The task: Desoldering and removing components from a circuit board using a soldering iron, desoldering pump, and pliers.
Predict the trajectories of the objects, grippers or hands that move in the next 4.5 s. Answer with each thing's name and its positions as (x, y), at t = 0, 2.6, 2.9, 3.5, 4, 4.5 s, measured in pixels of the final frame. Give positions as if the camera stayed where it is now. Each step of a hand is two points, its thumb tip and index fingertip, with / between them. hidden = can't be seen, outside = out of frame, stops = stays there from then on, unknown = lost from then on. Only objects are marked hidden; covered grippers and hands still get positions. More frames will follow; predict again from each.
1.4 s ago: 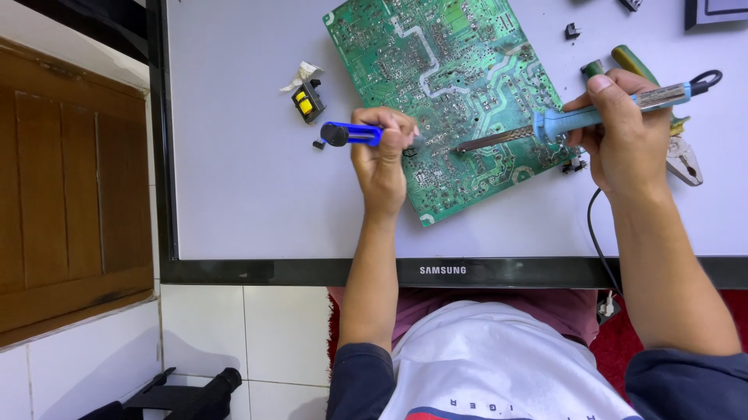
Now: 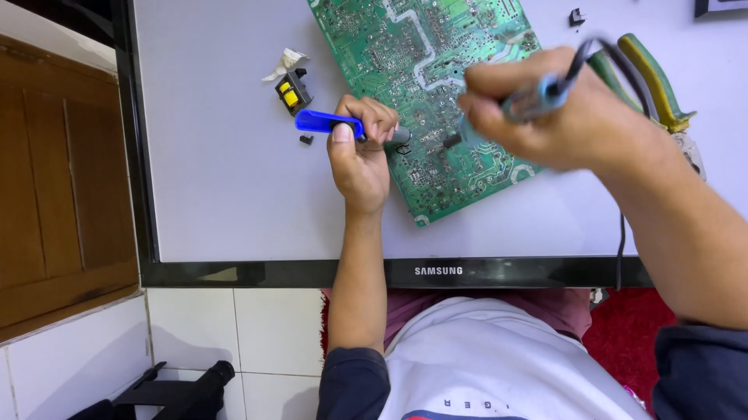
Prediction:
light blue soldering iron: (503, 112) hidden hidden (574, 69) (570, 71) (577, 67)
blue and silver desoldering pump: (353, 128) (341, 136) (341, 141) (350, 152) (374, 135) (390, 135)
left hand: (352, 125)/(369, 137) (346, 134)/(373, 142) (346, 132)/(366, 143) (297, 186)/(366, 165) (373, 138)/(398, 145) (386, 132)/(407, 133)

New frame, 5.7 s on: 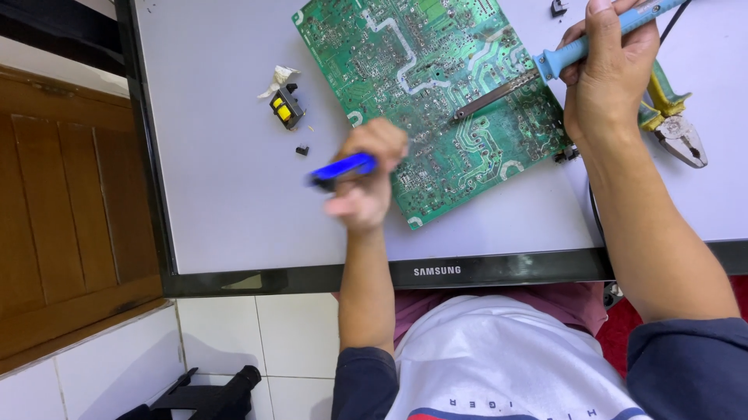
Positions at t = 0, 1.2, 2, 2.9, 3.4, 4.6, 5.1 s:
light blue soldering iron: (565, 58) (478, 97) (497, 57) (561, 69) (569, 83) hidden hidden
blue and silver desoldering pump: (360, 166) (304, 144) (309, 151) (352, 154) (286, 147) (331, 183) (336, 165)
left hand: (337, 207)/(391, 167) (318, 139)/(343, 142) (317, 141)/(345, 146) (389, 146)/(398, 141) (312, 120)/(307, 126) (343, 161)/(340, 161) (349, 165)/(325, 141)
right hand: outside/(600, 19) (446, 81)/(471, 83) (497, 15)/(506, 25) (582, 6)/(598, 25) (581, 128)/(571, 93) unknown

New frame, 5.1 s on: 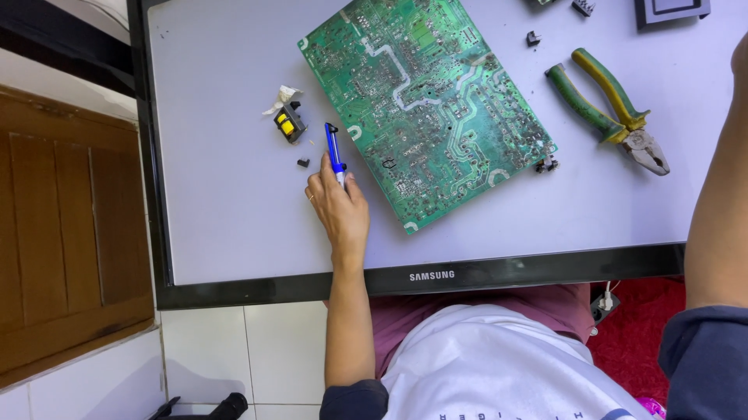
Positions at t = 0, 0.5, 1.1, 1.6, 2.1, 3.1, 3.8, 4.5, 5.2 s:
green circuit board: (425, 107) (425, 107) (424, 107) (423, 103) (414, 68) (465, 70) (432, 107) (423, 111) (414, 100)
left hand: (348, 179)/(326, 156) (351, 176)/(324, 154) (393, 196)/(378, 179) (391, 193)/(373, 172) (349, 152)/(340, 115) (363, 170)/(359, 152) (384, 170)/(376, 150) (374, 167)/(368, 143) (469, 179)/(450, 140)

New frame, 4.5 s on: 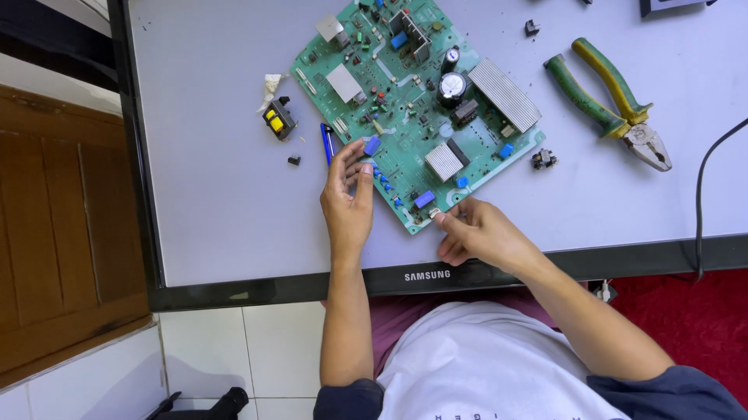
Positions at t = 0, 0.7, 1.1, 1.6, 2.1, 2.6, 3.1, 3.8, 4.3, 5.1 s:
green circuit board: (417, 107) (406, 96) stops
left hand: (366, 166)/(360, 142) (464, 179)/(445, 138) (465, 179)/(446, 144) (467, 175)/(446, 145) stops
right hand: (434, 218)/(442, 230) (491, 149)/(497, 143) (475, 122)/(471, 110) (462, 128)/(470, 104) (455, 119)/(501, 59) (446, 126)/(484, 64) (470, 126)/(459, 111) (462, 122)/(468, 113) (467, 122)/(491, 116) (467, 120)/(489, 111)

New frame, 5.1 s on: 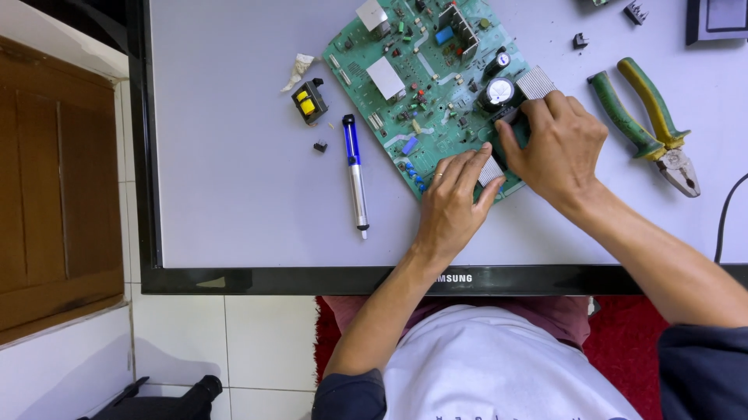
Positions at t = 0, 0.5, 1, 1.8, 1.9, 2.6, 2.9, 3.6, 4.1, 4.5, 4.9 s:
left hand: (502, 178)/(489, 148) (504, 177)/(489, 148) (504, 177)/(490, 147) (503, 180)/(487, 149) (501, 180)/(486, 149) (504, 176)/(485, 145) (505, 176)/(489, 147) (525, 126)/(492, 59) (509, 131)/(491, 89) (513, 133)/(487, 88) (510, 123)/(492, 88)
right hand: (503, 125)/(527, 117) (501, 123)/(525, 116) (504, 130)/(530, 117) (510, 125)/(509, 118) (508, 127)/(506, 115) (506, 124)/(498, 125) (517, 117)/(505, 112) (510, 165)/(512, 162) (511, 166)/(509, 163) (510, 161)/(514, 165) (514, 156)/(515, 164)

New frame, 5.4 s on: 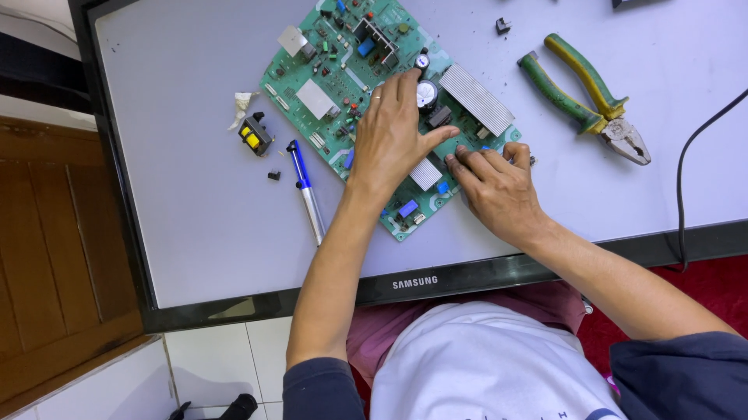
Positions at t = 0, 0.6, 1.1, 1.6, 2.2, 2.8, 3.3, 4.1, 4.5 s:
left hand: (458, 132)/(417, 76) (456, 113)/(425, 70) (454, 115)/(425, 78) (456, 117)/(424, 90) (456, 113)/(424, 91) (457, 216)/(420, 115) (456, 198)/(417, 120) (460, 193)/(420, 125) (459, 187)/(417, 119)
right hand: (455, 159)/(454, 164) (458, 158)/(454, 164) (455, 157)/(456, 165) (456, 158)/(456, 165) (454, 158)/(452, 160) (446, 128)/(431, 116) (447, 133)/(433, 120) (424, 120)/(454, 118) (431, 113)/(455, 121)

